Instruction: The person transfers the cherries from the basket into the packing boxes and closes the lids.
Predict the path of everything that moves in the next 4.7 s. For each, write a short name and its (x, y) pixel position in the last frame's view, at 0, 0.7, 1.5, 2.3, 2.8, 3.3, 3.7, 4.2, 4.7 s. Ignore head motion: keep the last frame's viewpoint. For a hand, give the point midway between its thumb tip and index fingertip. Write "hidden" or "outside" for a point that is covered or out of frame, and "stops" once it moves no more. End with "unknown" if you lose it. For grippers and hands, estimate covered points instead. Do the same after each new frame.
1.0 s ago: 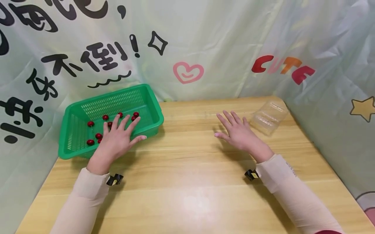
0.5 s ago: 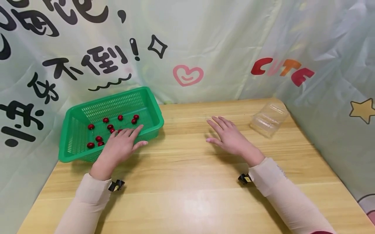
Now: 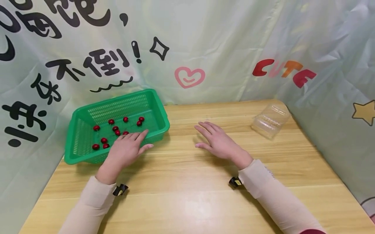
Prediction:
green plastic basket: (117, 126) (131, 125) (150, 122) (160, 124) (168, 124) (171, 124) (172, 125) (177, 128) (183, 131)
left hand: (151, 139) (164, 142) (180, 141) (172, 137) (169, 144) (170, 154) (173, 155) (176, 157) (177, 159)
right hand: (199, 136) (188, 141) (191, 144) (204, 137) (214, 133) (215, 131) (196, 145) (209, 141) (219, 136)

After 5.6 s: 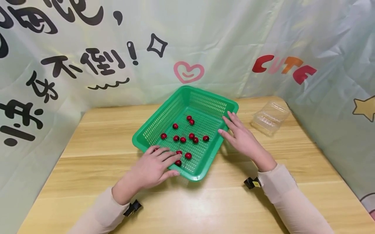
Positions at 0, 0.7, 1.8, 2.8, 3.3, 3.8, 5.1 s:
clear plastic clamshell box: (270, 118) (270, 118) (270, 118) (270, 118) (269, 118) (264, 120) (234, 138)
left hand: (183, 165) (183, 164) (161, 122) (158, 125) (155, 126) (153, 124) unknown
right hand: (225, 123) (219, 127) (225, 120) (254, 114) (262, 119) (253, 130) (240, 156)

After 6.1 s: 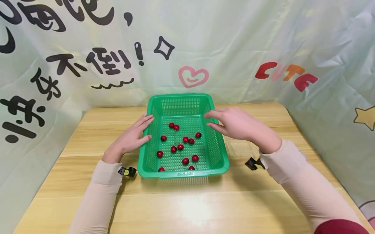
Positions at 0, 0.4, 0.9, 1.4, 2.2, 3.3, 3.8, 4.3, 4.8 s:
right hand: (209, 124) (187, 110) (173, 107) (166, 111) (172, 122) (176, 129) stops

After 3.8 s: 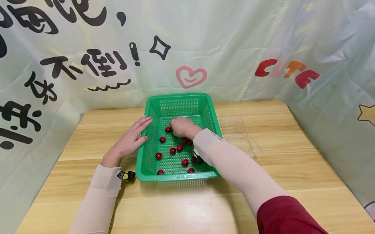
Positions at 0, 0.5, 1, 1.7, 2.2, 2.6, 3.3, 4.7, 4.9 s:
red cherry: hidden (170, 129) (170, 129) (169, 121) (171, 118) (178, 117) (195, 113) (231, 121) (236, 124)
right hand: (176, 131) (175, 132) (176, 131) (170, 123) (172, 120) (179, 119) (195, 116) (232, 123) (237, 127)

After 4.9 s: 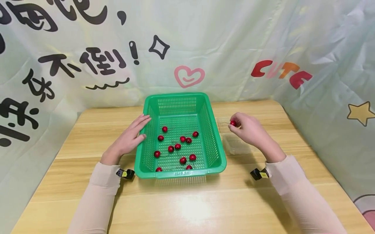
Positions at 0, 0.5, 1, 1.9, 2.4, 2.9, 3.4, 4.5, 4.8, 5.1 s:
clear plastic clamshell box: (236, 137) (236, 137) (236, 137) (235, 140) (235, 141) (234, 140) (235, 133) (232, 130) stops
red cherry: (233, 123) (240, 134) (242, 141) (241, 153) (237, 154) (233, 154) (228, 149) (228, 137) stops
right hand: (234, 125) (241, 136) (244, 144) (242, 159) (241, 158) (235, 158) (230, 150) (228, 127) (219, 121) (207, 117)

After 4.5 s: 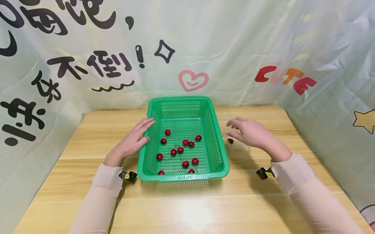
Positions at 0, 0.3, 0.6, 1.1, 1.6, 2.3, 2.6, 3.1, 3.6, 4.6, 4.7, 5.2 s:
red cherry: (163, 141) (163, 141) (163, 141) (163, 141) (163, 141) (163, 141) (163, 141) (163, 141) (165, 141) (167, 137) (167, 137) (167, 133)
right hand: (231, 131) (223, 125) (210, 120) (190, 114) (174, 113) (169, 122) (165, 128) (165, 140) (166, 143) (167, 142) (167, 141) (167, 137)

